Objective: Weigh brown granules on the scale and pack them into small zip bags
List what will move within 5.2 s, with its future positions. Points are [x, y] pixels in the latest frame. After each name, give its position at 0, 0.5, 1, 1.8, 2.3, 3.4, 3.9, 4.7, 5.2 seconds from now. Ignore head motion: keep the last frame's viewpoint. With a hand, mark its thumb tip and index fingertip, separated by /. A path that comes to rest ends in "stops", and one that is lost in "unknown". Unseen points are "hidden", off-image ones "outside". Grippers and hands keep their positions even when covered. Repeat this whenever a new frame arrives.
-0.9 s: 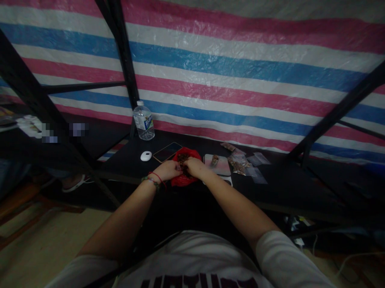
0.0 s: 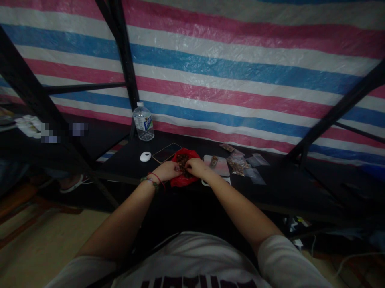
small clear zip bag: hidden hidden hidden hidden [183, 161] [208, 182] [208, 183] [210, 187] [207, 184]
left hand: [181, 173]/[177, 175] [182, 173]/[179, 176] [182, 173]/[179, 176] [182, 173]/[179, 176] [190, 162]/[188, 155] [207, 190]/[210, 167] [205, 187]/[206, 182] [210, 204]/[214, 172] [213, 195]/[210, 175]
right hand: [188, 169]/[185, 169] [216, 155]/[214, 154] [217, 158]/[212, 155] [222, 153]/[216, 153] [231, 156]/[224, 152] [212, 188]/[213, 180] [212, 184]/[207, 184] [215, 194]/[209, 185] [212, 181]/[209, 187]

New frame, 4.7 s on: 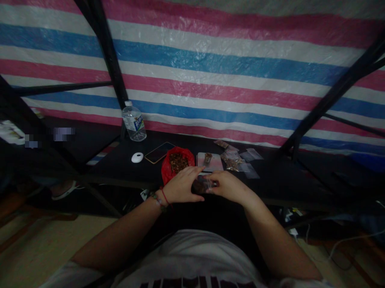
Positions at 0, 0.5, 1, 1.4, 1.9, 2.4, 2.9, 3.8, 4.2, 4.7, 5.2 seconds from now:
small clear plastic cup: [208, 159] [208, 159] [208, 159] [208, 159] [210, 158] [195, 154] [189, 157] [194, 150] [212, 161] stops
small clear zip bag: [202, 185] [199, 182] [191, 169] [186, 168] [177, 160] [180, 163] [181, 162] [178, 161] [186, 168] [190, 184] [205, 175]
left hand: [203, 201]/[206, 169] [206, 193]/[203, 173] [199, 178]/[193, 162] [193, 171]/[190, 162] [183, 163]/[178, 149] [186, 167]/[182, 154] [185, 167]/[182, 153] [183, 164]/[179, 153] [191, 169]/[190, 153] [193, 171]/[200, 169] [200, 175]/[201, 173]
right hand: [208, 191]/[201, 182] [204, 179]/[202, 185] [194, 170]/[190, 169] [199, 157]/[197, 156] [208, 162]/[209, 153] [193, 160]/[192, 151] [191, 160]/[185, 154] [194, 154]/[192, 140] [212, 163]/[213, 155] [200, 185]/[196, 178] [214, 170]/[216, 170]

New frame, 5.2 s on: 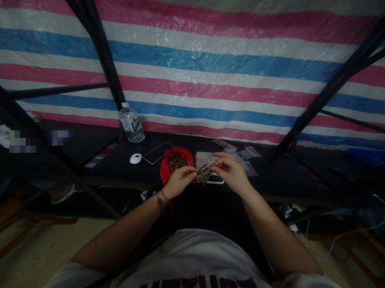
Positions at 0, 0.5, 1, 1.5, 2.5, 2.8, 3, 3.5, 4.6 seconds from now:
small clear zip bag: [203, 174] [202, 175] [200, 177] [197, 176] [201, 179] [199, 182] [200, 183] [200, 183] [201, 178]
left hand: [198, 174]/[199, 172] [198, 175]/[198, 170] [195, 170]/[195, 170] [194, 169]/[191, 170] [197, 176]/[197, 176] [198, 178]/[197, 179] [198, 179]/[198, 179] [199, 179]/[199, 181] [196, 173]/[195, 176]
right hand: [212, 168]/[214, 168] [207, 169]/[208, 163] [205, 172]/[204, 174] [205, 171]/[205, 172] [203, 174]/[204, 175] [200, 177]/[202, 178] [200, 178]/[201, 179] [200, 179]/[200, 180] [204, 172]/[208, 176]

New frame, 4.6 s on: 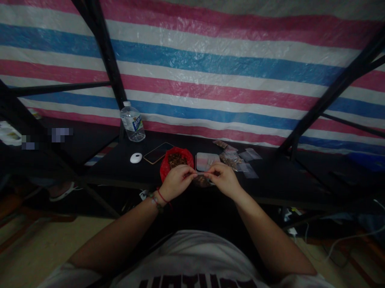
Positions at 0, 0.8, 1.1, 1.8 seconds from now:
left hand: [196, 174]/[196, 177] [195, 170]/[191, 166] [198, 178]/[198, 169] [196, 171]/[196, 168]
right hand: [205, 173]/[208, 177] [200, 179]/[200, 180] [200, 177]/[199, 176] [202, 176]/[204, 169]

